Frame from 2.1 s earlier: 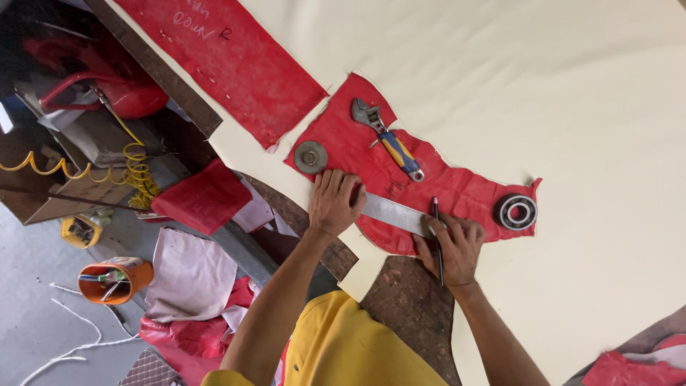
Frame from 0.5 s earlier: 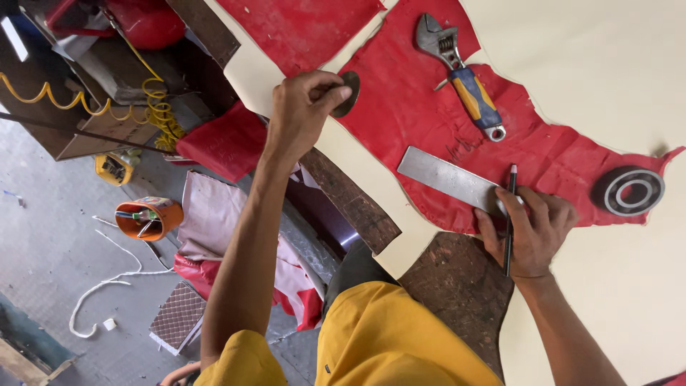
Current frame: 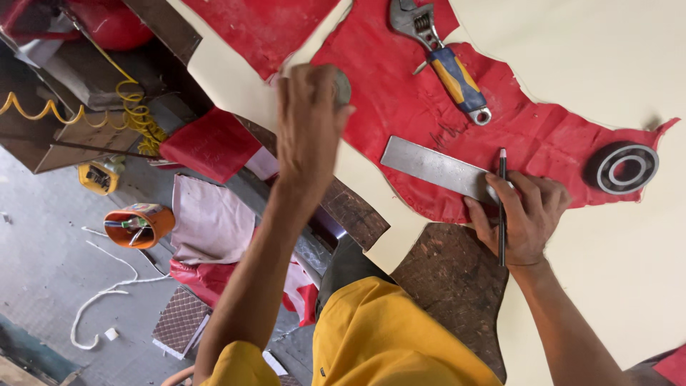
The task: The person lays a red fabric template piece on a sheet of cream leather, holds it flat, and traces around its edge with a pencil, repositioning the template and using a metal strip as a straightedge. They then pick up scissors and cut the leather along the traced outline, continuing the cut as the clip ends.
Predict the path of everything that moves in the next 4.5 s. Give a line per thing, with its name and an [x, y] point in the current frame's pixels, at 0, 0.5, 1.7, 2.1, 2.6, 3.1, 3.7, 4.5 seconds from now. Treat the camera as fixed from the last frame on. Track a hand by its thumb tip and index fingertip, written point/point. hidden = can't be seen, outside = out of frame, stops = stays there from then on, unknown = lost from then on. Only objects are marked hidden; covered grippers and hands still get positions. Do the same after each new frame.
round metal disc weight: [338, 89] [322, 106] stops
flat metal strip: [437, 169] [453, 183] stops
black pencil: [502, 208] [527, 220] [565, 287] [568, 285] stops
left hand: [356, 113]/[341, 80] [417, 180]/[429, 155] [472, 236]/[487, 219] [488, 235]/[495, 223] [493, 229]/[499, 220] stops
right hand: [468, 197]/[491, 177] [473, 216]/[522, 190] [523, 255]/[536, 252] [523, 256]/[536, 250] stops

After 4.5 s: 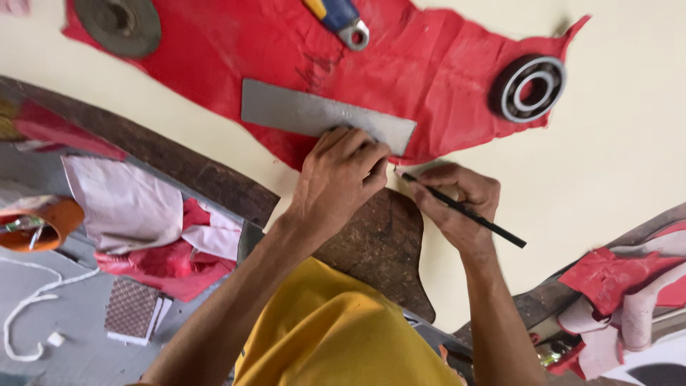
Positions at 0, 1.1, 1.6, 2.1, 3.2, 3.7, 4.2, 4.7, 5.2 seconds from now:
curved red fabric template: [332, 70] [332, 70] [332, 70] [332, 70] [332, 70] [332, 70] [332, 70] [335, 32] [355, 13]
round metal disc weight: [118, 21] [118, 21] [131, 5] outside hidden hidden hidden outside outside
flat metal strip: [328, 116] [328, 116] [328, 116] [328, 116] [330, 86] outside outside outside outside
steel ball bearing: [528, 89] [551, 124] [598, 207] hidden [654, 202] stops
blue and yellow adjustable wrench: [338, 16] [338, 16] [338, 16] [338, 16] outside outside outside stops
black pencil: [463, 210] [549, 168] hidden hidden outside outside [613, 153] [597, 162] [596, 136]
left hand: [382, 163]/[379, 156] [357, 153]/[363, 135] [162, 7]/outside [144, 14]/outside [265, 83]/[276, 34] outside unknown
right hand: [418, 185]/[425, 179] [504, 135]/[568, 134] [564, 186]/[603, 190] [544, 96]/[589, 88] outside outside [598, 115]/[616, 104] [585, 132]/[611, 117] [580, 117]/[595, 106]

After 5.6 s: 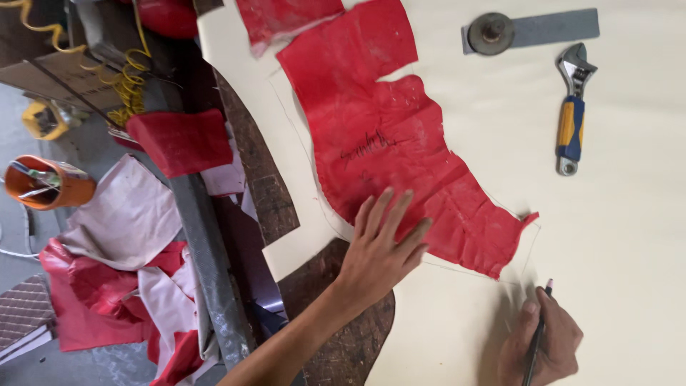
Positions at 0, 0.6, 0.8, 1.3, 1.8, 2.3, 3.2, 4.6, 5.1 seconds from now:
curved red fabric template: [391, 145] [389, 148] [394, 153] [412, 186] stops
black pencil: [537, 337] [620, 323] [623, 298] [607, 319] [602, 327] [606, 321] [616, 325] [621, 323] [639, 320]
left hand: [422, 248]/[421, 219] [456, 227]/[455, 192] [502, 263]/[502, 221] [509, 265]/[509, 223] stops
right hand: [533, 303]/[538, 296] [547, 279]/[564, 286] [540, 271]/[563, 280] [529, 280]/[546, 286] [529, 281]/[547, 289] [534, 277]/[551, 286] [543, 281]/[560, 294] [555, 275]/[573, 293] [567, 271]/[585, 291]

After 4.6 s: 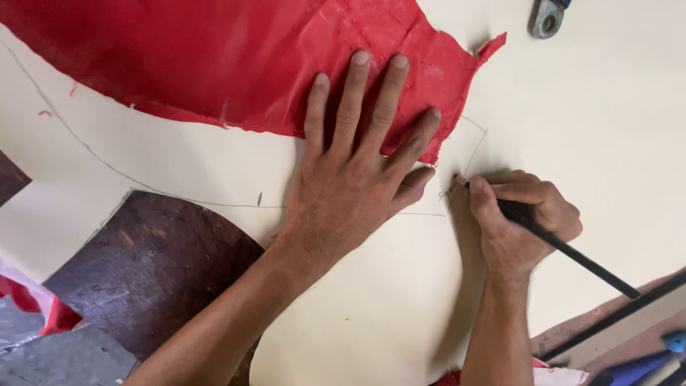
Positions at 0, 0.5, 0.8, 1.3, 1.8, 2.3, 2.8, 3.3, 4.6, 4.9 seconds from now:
curved red fabric template: [236, 48] [236, 48] [236, 48] [236, 48] [236, 48] [236, 48] [236, 48] [236, 48] outside outside
black pencil: [549, 237] [571, 233] [561, 230] [561, 226] [562, 221] [561, 218] [605, 173] [599, 173] outside outside
left hand: [430, 176]/[426, 117] [428, 176]/[429, 112] [429, 175]/[424, 118] [431, 176]/[426, 115] [431, 177]/[427, 115] [431, 175]/[426, 114] [425, 173]/[426, 111] [428, 174]/[428, 112] [348, 185]/[340, 169] [6, 19]/outside
right hand: [479, 179]/[497, 201] [495, 173]/[512, 197] [485, 171]/[503, 194] [488, 168]/[506, 189] [490, 163]/[508, 186] [495, 159]/[511, 179] [510, 128]/[530, 151] [492, 129]/[516, 153] [351, 385]/[370, 368] [336, 367]/[357, 351]

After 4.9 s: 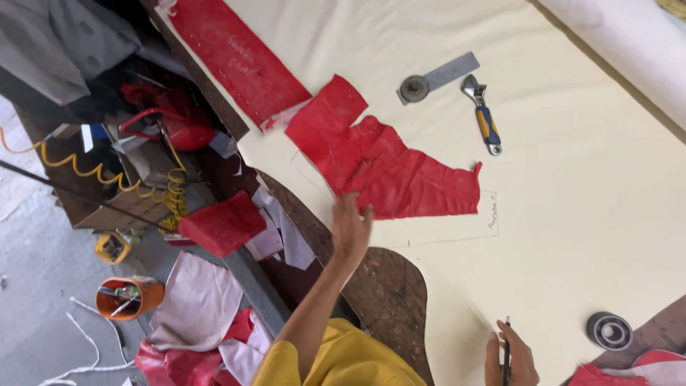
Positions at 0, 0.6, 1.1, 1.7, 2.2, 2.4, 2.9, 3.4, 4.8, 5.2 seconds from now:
curved red fabric template: [375, 161] [288, 168] [202, 203] [183, 185] [204, 191] hidden hidden hidden hidden hidden
black pencil: [507, 352] [406, 293] [426, 311] [450, 310] [435, 275] [439, 301] [485, 362] outside outside outside
left hand: [372, 207]/[358, 197] [250, 181]/[247, 165] [154, 204]/[147, 190] [137, 181]/[133, 164] [161, 211]/[138, 194] [200, 219]/[194, 203] [265, 213]/[270, 207] [306, 247]/[311, 237] [327, 276]/[324, 271] [334, 269]/[334, 271]
right hand: [492, 333]/[501, 322] [400, 256]/[405, 247] [405, 278]/[410, 272] [414, 306]/[418, 309] [404, 296]/[419, 284] [411, 315]/[426, 305] outside outside outside outside

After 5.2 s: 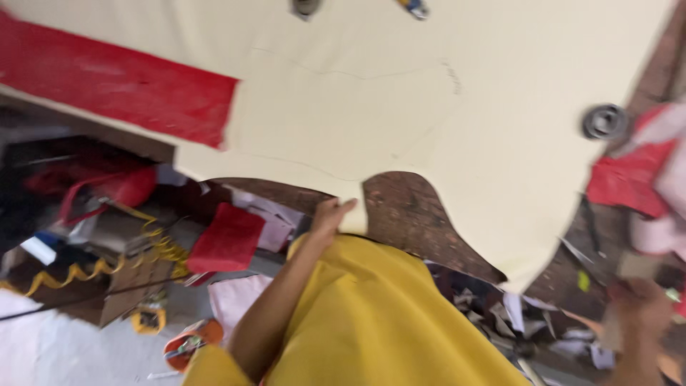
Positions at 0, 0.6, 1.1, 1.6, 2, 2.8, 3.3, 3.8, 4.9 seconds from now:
red-handled scissors: [600, 277] [600, 274] [583, 274] [580, 280] [550, 291] [362, 241] [331, 223] [326, 209] [323, 187]
left hand: [357, 199]/[357, 201] [356, 208]/[344, 213] [348, 227]/[341, 228] [338, 235]/[326, 231] [346, 196]/[347, 181] [317, 198]/[333, 178] [315, 193]/[320, 190] [308, 187]/[315, 186] [307, 186]/[314, 185]
right hand: [608, 279]/[616, 278] [612, 276]/[621, 273] [587, 287]/[600, 277] [580, 298]/[593, 296] [548, 318]/[549, 321] [366, 274]/[362, 273] [331, 260]/[330, 252] [317, 242]/[317, 238] [302, 213]/[303, 209]

